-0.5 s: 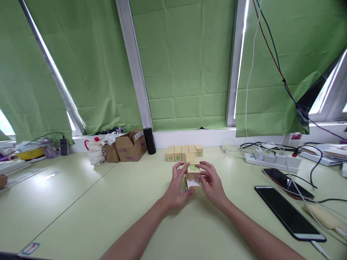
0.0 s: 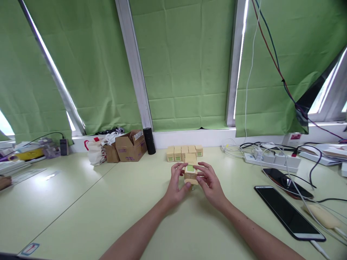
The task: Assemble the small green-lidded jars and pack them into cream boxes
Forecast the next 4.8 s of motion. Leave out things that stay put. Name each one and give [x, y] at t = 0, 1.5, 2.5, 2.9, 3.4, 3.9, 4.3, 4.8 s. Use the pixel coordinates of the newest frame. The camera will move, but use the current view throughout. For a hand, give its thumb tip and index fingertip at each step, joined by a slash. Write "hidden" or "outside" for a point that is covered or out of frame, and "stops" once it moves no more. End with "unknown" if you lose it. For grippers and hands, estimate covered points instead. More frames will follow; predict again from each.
small cream cardboard box: [191, 174] [189, 173] [189, 172] [189, 171] [188, 168] [187, 166] [180, 169] [178, 166]
left hand: [190, 182]/[188, 166] [187, 178]/[186, 168] [187, 177]/[186, 169] [188, 176]/[186, 169] [187, 176]/[186, 168] [184, 176]/[182, 164] [185, 173]/[175, 164] [179, 170]/[172, 163]
right hand: [198, 176]/[194, 168] [195, 180]/[192, 171] [195, 179]/[191, 172] [196, 178]/[192, 171] [194, 180]/[190, 169] [193, 187]/[188, 170] [194, 192]/[185, 174] [194, 187]/[189, 171]

